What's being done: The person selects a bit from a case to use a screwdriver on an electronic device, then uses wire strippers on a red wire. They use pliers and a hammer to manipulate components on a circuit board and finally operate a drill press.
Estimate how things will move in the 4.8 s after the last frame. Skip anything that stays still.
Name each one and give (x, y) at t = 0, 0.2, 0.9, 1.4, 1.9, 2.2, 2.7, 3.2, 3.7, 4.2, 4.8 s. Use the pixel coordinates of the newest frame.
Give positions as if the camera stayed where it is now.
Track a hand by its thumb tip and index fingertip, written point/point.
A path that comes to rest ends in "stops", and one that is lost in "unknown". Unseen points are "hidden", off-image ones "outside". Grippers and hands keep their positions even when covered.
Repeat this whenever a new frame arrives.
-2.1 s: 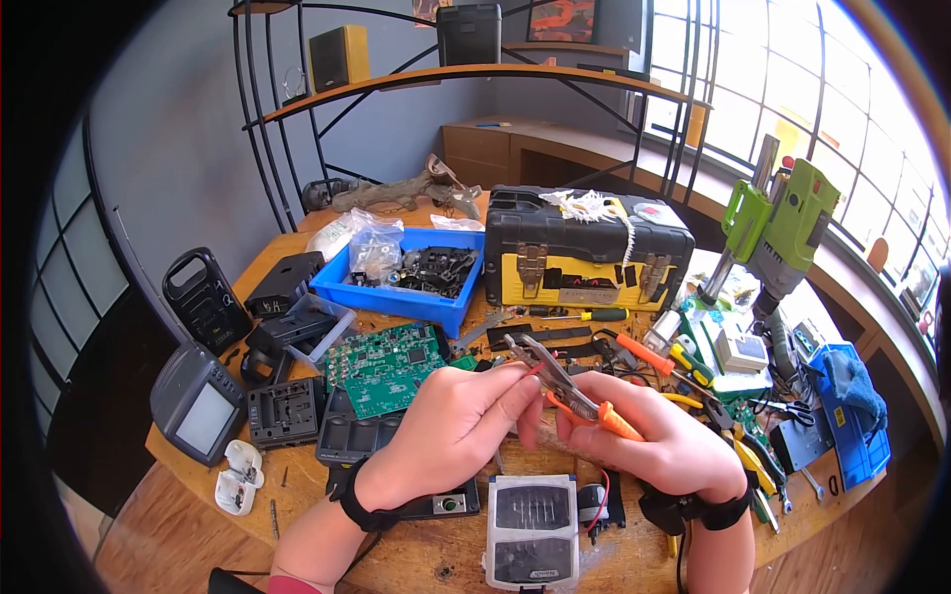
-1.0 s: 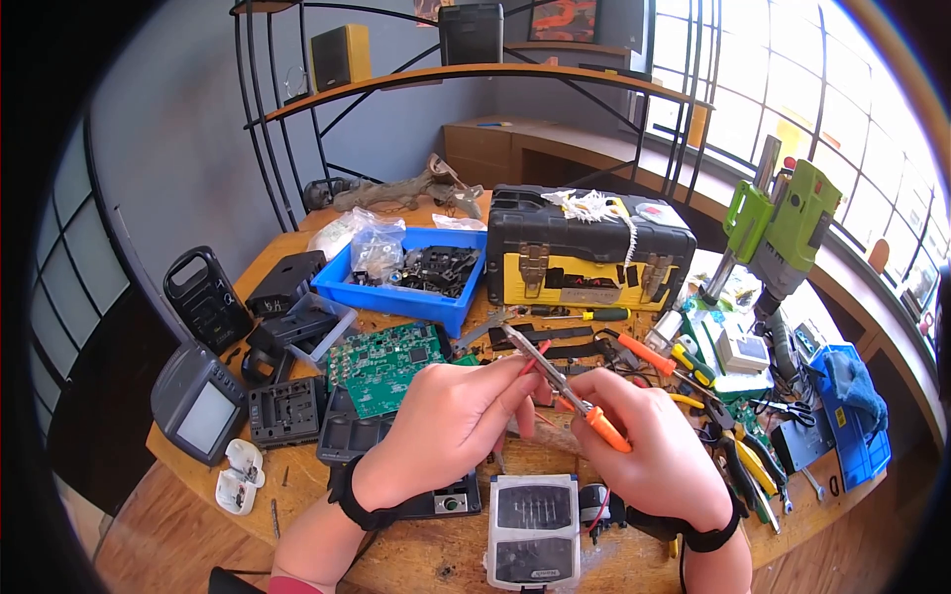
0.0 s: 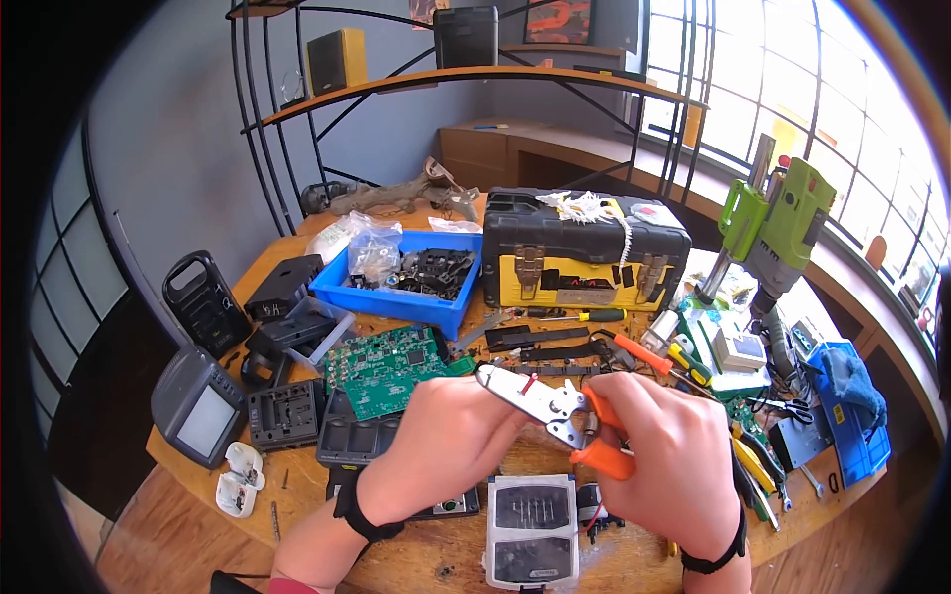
orange-handled wire strippers: (566, 414) (573, 407) (566, 400) (568, 400) (558, 385) (567, 403) (573, 402) (573, 408) (568, 419) (584, 409) (613, 364)
red wire: (528, 386) (533, 377) (527, 374) (518, 379) (524, 359) (523, 386) (516, 376) (530, 411) (523, 396) (538, 419) (544, 416)
left hand: (525, 407)/(532, 394) (514, 400)/(518, 382) (532, 410)/(530, 402) (508, 389)/(489, 394) (517, 401)/(510, 417) (510, 403)/(496, 417) (520, 399)/(507, 410) (529, 395)/(525, 391) (523, 416)/(520, 409) (521, 423)/(517, 420) (523, 386)/(514, 409)
right hand: (598, 442)/(598, 401) (604, 434)/(600, 393) (589, 421)/(588, 385) (568, 443)/(556, 423) (580, 407)/(576, 378) (568, 448)/(556, 444) (576, 427)/(570, 394) (572, 444)/(558, 426) (563, 473)/(553, 470) (586, 458)/(571, 451) (617, 394)/(616, 381)

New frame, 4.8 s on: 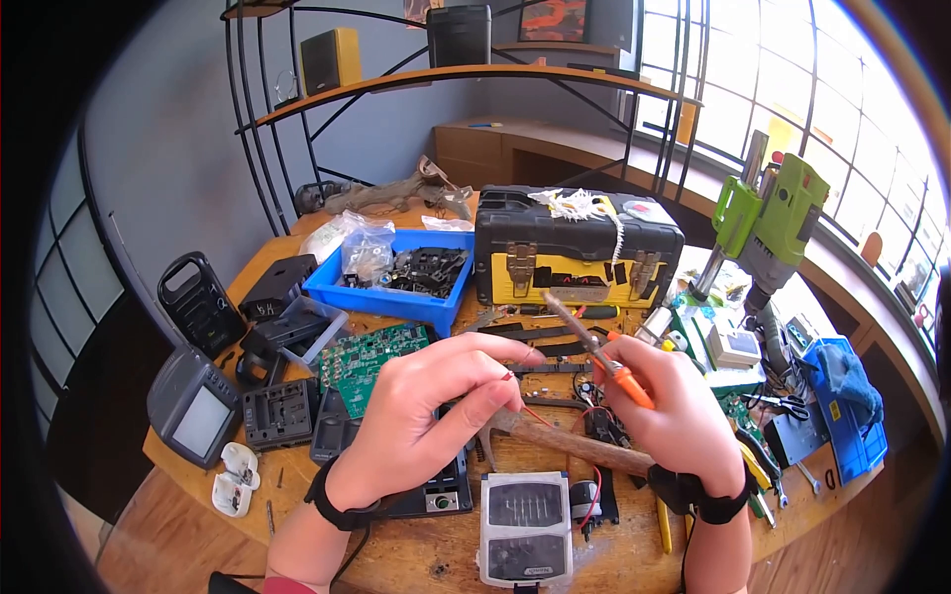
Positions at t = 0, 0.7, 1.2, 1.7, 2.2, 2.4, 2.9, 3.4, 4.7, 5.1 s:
orange-handled wire strippers: (603, 361) (588, 357) (579, 371) (576, 380) (577, 380) (578, 378) (583, 370) (652, 314) (582, 363) (580, 366)
red wire: (532, 413) (520, 415) (537, 425) (542, 427) (544, 427) (545, 427) (538, 422) (534, 420) (526, 418) (524, 418)
left hand: (510, 382)/(503, 405) (493, 355)/(500, 402) (487, 362)/(505, 419) (496, 370)/(503, 430) (503, 376)/(507, 429) (507, 382)/(507, 431) (507, 374)/(500, 428) (514, 401)/(500, 447) (515, 385)/(503, 426) (512, 380)/(497, 417)
right hand: (608, 391)/(607, 378) (597, 391)/(604, 335) (593, 407)/(593, 349) (602, 404)/(596, 342) (602, 400)/(599, 346) (606, 397)/(599, 347) (614, 381)/(605, 340) (633, 356)/(627, 338) (622, 386)/(611, 323) (619, 387)/(607, 326)

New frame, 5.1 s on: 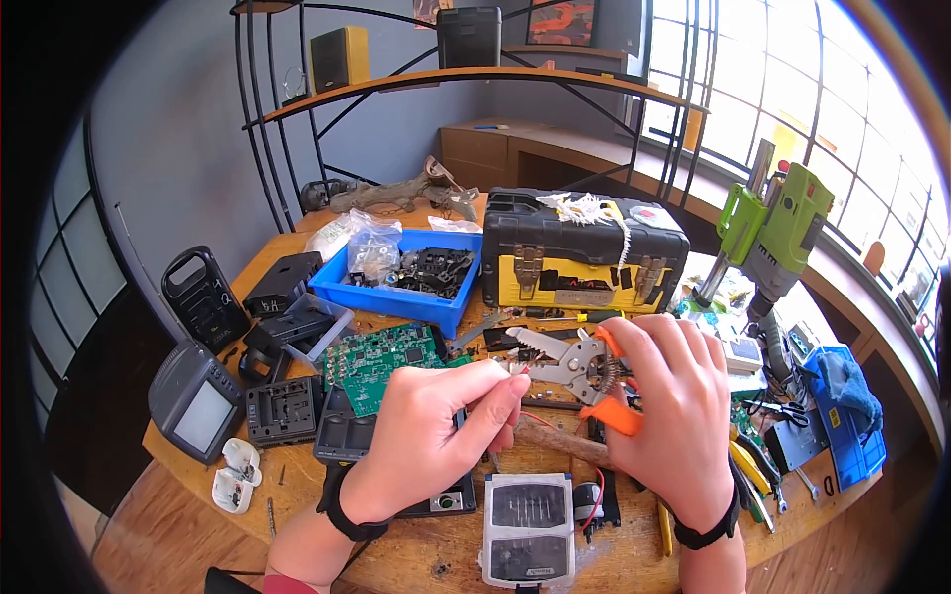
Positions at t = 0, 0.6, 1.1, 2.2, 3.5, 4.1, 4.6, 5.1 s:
orange-handled wire strippers: (588, 368) (599, 361) (608, 358) (613, 354) (590, 407) (592, 417) stops
red wire: (535, 419) (532, 416) (534, 418) (535, 419) (503, 399) (472, 379) stops
left hand: (524, 381)/(507, 417) (509, 366)/(504, 401) (499, 356)/(512, 367) (514, 370)/(526, 375) (477, 367)/(501, 325) (420, 393)/(422, 339) (424, 397)/(431, 379) (437, 409)/(432, 374)
right hand: (626, 390)/(617, 330) (635, 385)/(632, 320) (621, 397)/(628, 328) (624, 387)/(633, 333) (610, 427)/(604, 391) (605, 413)/(604, 377) (589, 427)/(584, 397) (513, 482)/(497, 455)

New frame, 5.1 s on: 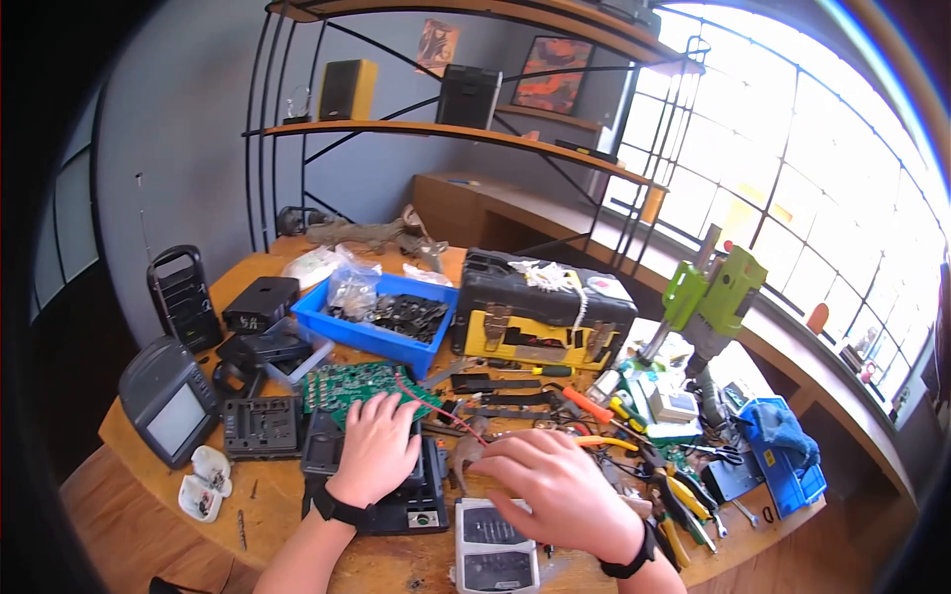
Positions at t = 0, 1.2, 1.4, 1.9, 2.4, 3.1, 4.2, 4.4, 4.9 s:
right hand: (497, 491)/(485, 469) (641, 425)/(639, 415) (627, 434)/(630, 422) (626, 440)/(627, 422) (620, 442)/(626, 420) (618, 441)/(618, 427) (725, 422)/(720, 417) (721, 423)/(719, 418) (709, 420)/(711, 417)

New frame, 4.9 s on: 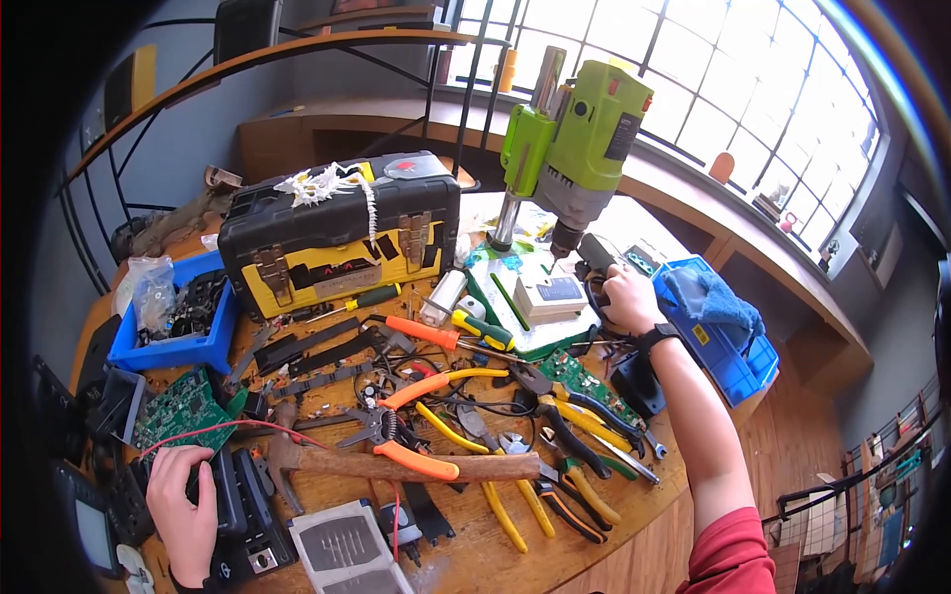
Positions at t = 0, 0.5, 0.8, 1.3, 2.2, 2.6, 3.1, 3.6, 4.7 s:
tube of needle files with black handle: hidden (629, 272) (588, 295) (419, 399) (409, 412) (408, 417) (391, 426) (372, 453) (316, 412)
right hand: (610, 303)/(612, 297) (631, 271)/(635, 272) (612, 270)/(595, 276) (421, 370)/(389, 357) (421, 380)/(408, 389) (415, 386)/(396, 391) (380, 456)/(378, 406) (365, 478)/(344, 444) (386, 414)/(389, 379)

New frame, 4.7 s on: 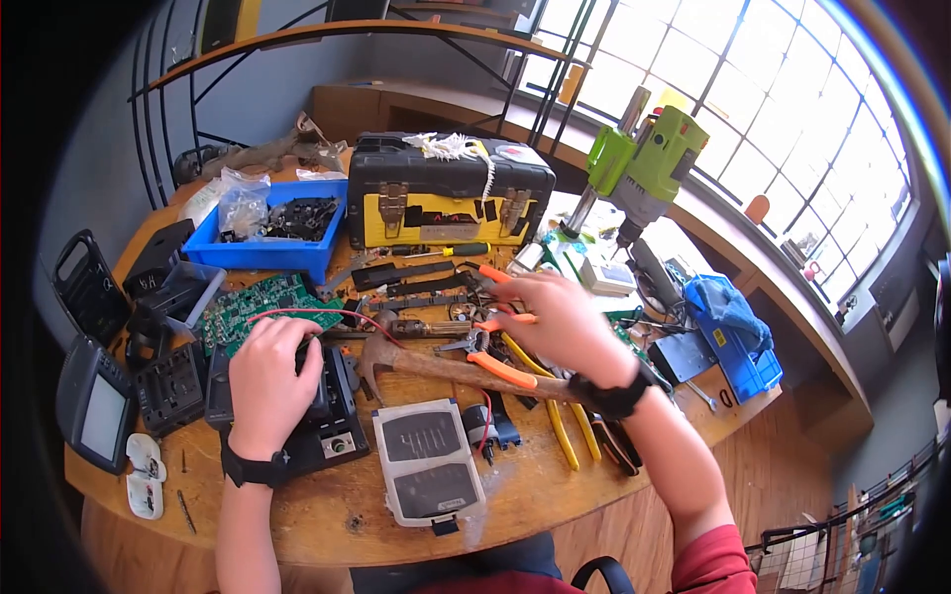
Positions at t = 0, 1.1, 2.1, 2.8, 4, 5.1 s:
orange-handled wire strippers: (475, 342) (475, 342) (475, 342) (475, 342) (473, 339) (499, 347)
black and yellow pliers: hidden (606, 345) (631, 355) (672, 327) (638, 364) (545, 416)
yellow-handled cutters: (510, 343) (510, 343) (510, 343) (510, 343) (510, 343) (475, 382)
left hand: (312, 342)/(311, 336) (358, 351)/(362, 338) (633, 457)/(635, 448) (538, 324)/(540, 319) (485, 323)/(480, 307) (498, 388)/(489, 354)
right hand: (501, 319)/(505, 295) (615, 376)/(638, 362) (654, 362)/(646, 365) (683, 389)/(658, 344) (669, 436)/(638, 373) (613, 488)/(550, 416)

